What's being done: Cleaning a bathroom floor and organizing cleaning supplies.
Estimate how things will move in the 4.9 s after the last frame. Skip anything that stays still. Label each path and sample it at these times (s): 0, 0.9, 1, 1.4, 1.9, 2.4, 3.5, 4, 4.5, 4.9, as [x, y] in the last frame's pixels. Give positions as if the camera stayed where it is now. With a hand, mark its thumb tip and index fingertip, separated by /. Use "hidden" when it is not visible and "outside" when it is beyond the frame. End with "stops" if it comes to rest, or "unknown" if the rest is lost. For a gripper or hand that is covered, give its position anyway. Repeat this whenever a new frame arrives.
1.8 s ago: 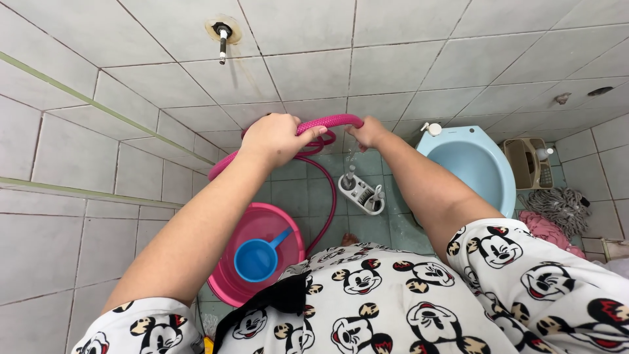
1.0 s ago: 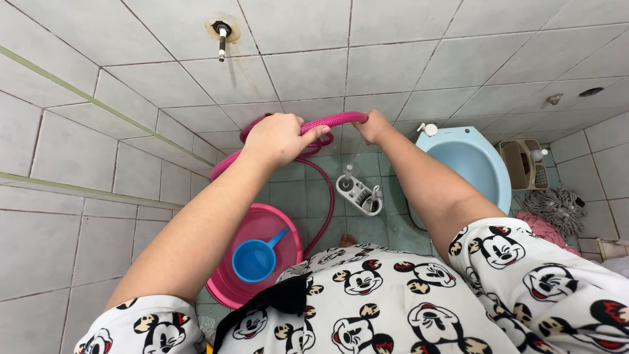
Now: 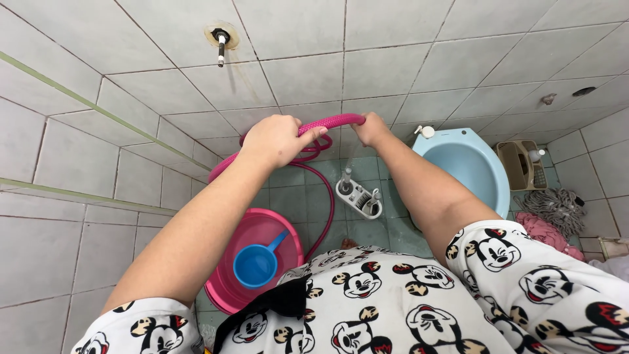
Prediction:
pink water hose: [332, 122] [329, 120] [329, 120] [331, 121] [349, 123] [350, 123] [339, 124] [329, 122] [323, 120] [347, 127]
left hand: [327, 131]/[293, 147] [321, 130]/[289, 146] [321, 130]/[289, 146] [322, 130]/[290, 146] [342, 134]/[308, 147] [343, 134]/[308, 147] [330, 138]/[297, 152] [319, 135]/[287, 152] [311, 131]/[281, 148] [335, 135]/[303, 150]
right hand: [349, 121]/[353, 127] [349, 119]/[351, 124] [348, 119]/[352, 125] [347, 122]/[351, 128] [367, 125]/[370, 132] [368, 125]/[371, 132] [357, 126]/[361, 130] [346, 125]/[350, 129] [341, 125]/[347, 132] [367, 137]/[377, 143]

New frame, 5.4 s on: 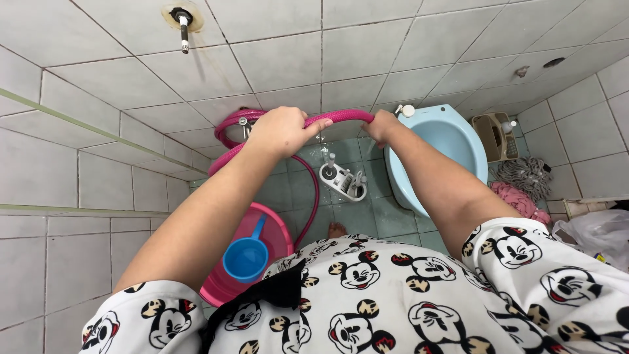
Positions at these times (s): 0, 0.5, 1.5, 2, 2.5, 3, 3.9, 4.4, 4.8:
pink water hose: [340, 116] [346, 120] [348, 122] [344, 120] [340, 119] [345, 119] [332, 115] [341, 125] [345, 128]
left hand: [333, 124]/[298, 139] [340, 126]/[303, 141] [341, 128]/[305, 142] [339, 127]/[303, 140] [334, 126]/[298, 141] [341, 127]/[304, 142] [328, 123]/[293, 141] [338, 130]/[302, 145] [340, 134]/[302, 150]
right hand: [359, 125]/[371, 134] [369, 130]/[379, 138] [370, 137]/[379, 142] [364, 130]/[373, 138] [360, 127]/[369, 134] [365, 126]/[373, 131] [348, 114]/[354, 120] [355, 133]/[361, 141] [359, 137]/[366, 143]

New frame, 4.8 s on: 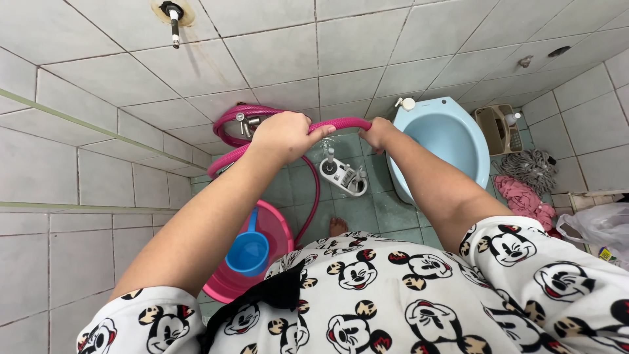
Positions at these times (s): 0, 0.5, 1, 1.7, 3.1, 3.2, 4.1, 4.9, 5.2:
pink water hose: [341, 123] [351, 126] [339, 114] [338, 125] [317, 190] [317, 190] [331, 190] [466, 180] [531, 202]
left hand: [334, 130]/[297, 146] [346, 136]/[307, 150] [326, 121]/[293, 130] [313, 121]/[292, 124] [305, 181]/[283, 173] [304, 180]/[281, 171] [316, 179]/[296, 167] [473, 174]/[442, 158] [547, 199]/[509, 192]
right hand: [357, 132]/[365, 138] [370, 134]/[375, 139] [376, 110]/[369, 108] [373, 120]/[374, 119] [349, 166]/[342, 177] [347, 167]/[343, 176] [360, 181]/[357, 184] [547, 173]/[528, 174] [605, 173]/[584, 177]

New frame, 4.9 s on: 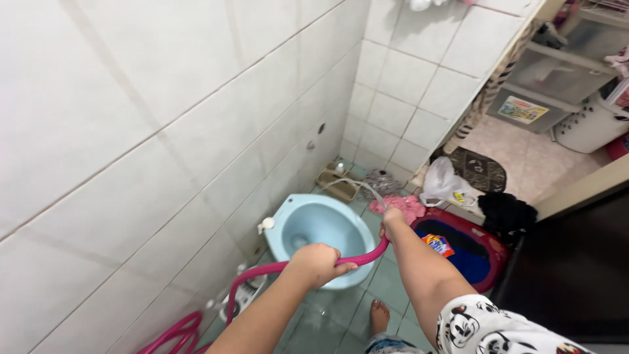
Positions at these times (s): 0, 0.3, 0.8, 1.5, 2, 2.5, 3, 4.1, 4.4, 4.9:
pink water hose: [358, 260] [403, 231] [434, 206] [427, 203] [422, 196] [415, 178] [399, 182] [339, 185] stops
small white bottle: [339, 169] [339, 169] [339, 169] [339, 169] [339, 169] [339, 169] [339, 169] [337, 174] [338, 156] [348, 157]
left hand: [356, 269]/[328, 272] [407, 232]/[386, 244] [443, 202]/[432, 222] [436, 186]/[429, 207] [429, 178]/[426, 198] [422, 169]/[424, 185] [405, 173]/[412, 185] [342, 186]/[349, 189] stops
right hand: [391, 204]/[384, 214] [413, 176]/[408, 186] [422, 169]/[419, 180] [414, 189]/[411, 192] [407, 190]/[406, 196] [396, 167]/[395, 173] [383, 175]/[380, 181] [339, 174]/[333, 170] [342, 157]/[340, 152] [349, 162]/[348, 156]

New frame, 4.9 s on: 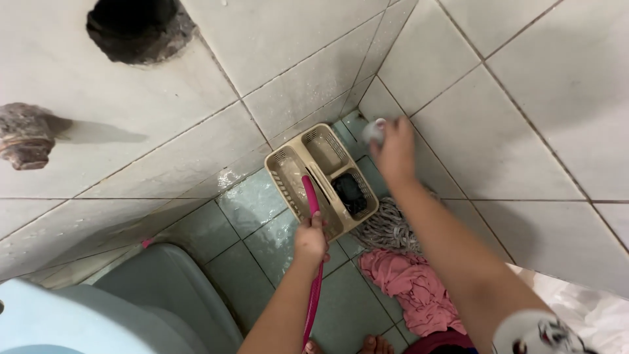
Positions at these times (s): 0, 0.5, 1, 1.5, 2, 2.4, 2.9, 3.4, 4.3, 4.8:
pink water hose: [313, 206] [313, 206] [308, 213] [281, 250] [324, 331] [316, 322] [321, 249] [373, 261] outside outside
beige plastic caddy: [321, 182] [321, 182] [321, 182] [332, 243] outside [350, 312] [304, 236] stops
small dark cloth: [350, 193] [349, 185] [381, 168] [381, 168] [381, 168] [381, 168] [381, 168] [382, 169] outside outside
left hand: [318, 212]/[327, 224] [315, 211]/[324, 224] [311, 219]/[318, 236] [283, 265]/[282, 269] [326, 348]/[322, 336] [321, 340]/[317, 330] [323, 268]/[317, 260] [374, 271]/[364, 263] outside outside
right hand: [373, 145]/[376, 129] [357, 186]/[365, 179] [340, 192]/[336, 174] [315, 224]/[327, 208] [341, 328]/[338, 315] [336, 305]/[341, 292] [335, 226]/[325, 216] [386, 196]/[374, 191] outside outside

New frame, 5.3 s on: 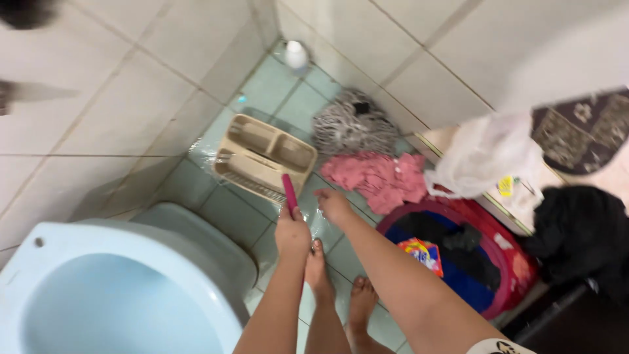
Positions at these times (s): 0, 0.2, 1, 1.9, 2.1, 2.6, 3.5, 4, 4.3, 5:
pink water hose: [291, 197] [279, 196] [251, 175] [213, 181] [213, 181] [230, 156] [221, 155] [241, 176] [249, 178] [303, 215]
beige plastic caddy: [263, 160] [263, 160] [263, 160] [304, 162] [302, 162] [296, 167] [300, 185] [300, 185] [300, 185] [330, 222]
small white bottle: [297, 57] [297, 57] [297, 57] [297, 57] [297, 57] [297, 57] [299, 59] [282, 122] [270, 158] [329, 181]
left hand: [296, 207]/[288, 200] [282, 208]/[276, 202] [258, 189]/[251, 183] [217, 196]/[216, 196] [217, 194]/[217, 196] [232, 177]/[231, 174] [225, 167]/[229, 175] [243, 188]/[245, 197] [251, 191]/[251, 198] [300, 231]/[295, 231]
right hand: [320, 200]/[315, 193] [314, 188]/[307, 181] [318, 161]/[318, 149] [323, 149]/[311, 153] [325, 150]/[313, 157] [308, 160]/[313, 165] [308, 67]/[296, 46] [292, 123]/[288, 108] [280, 172]/[272, 156] [343, 226]/[341, 224]

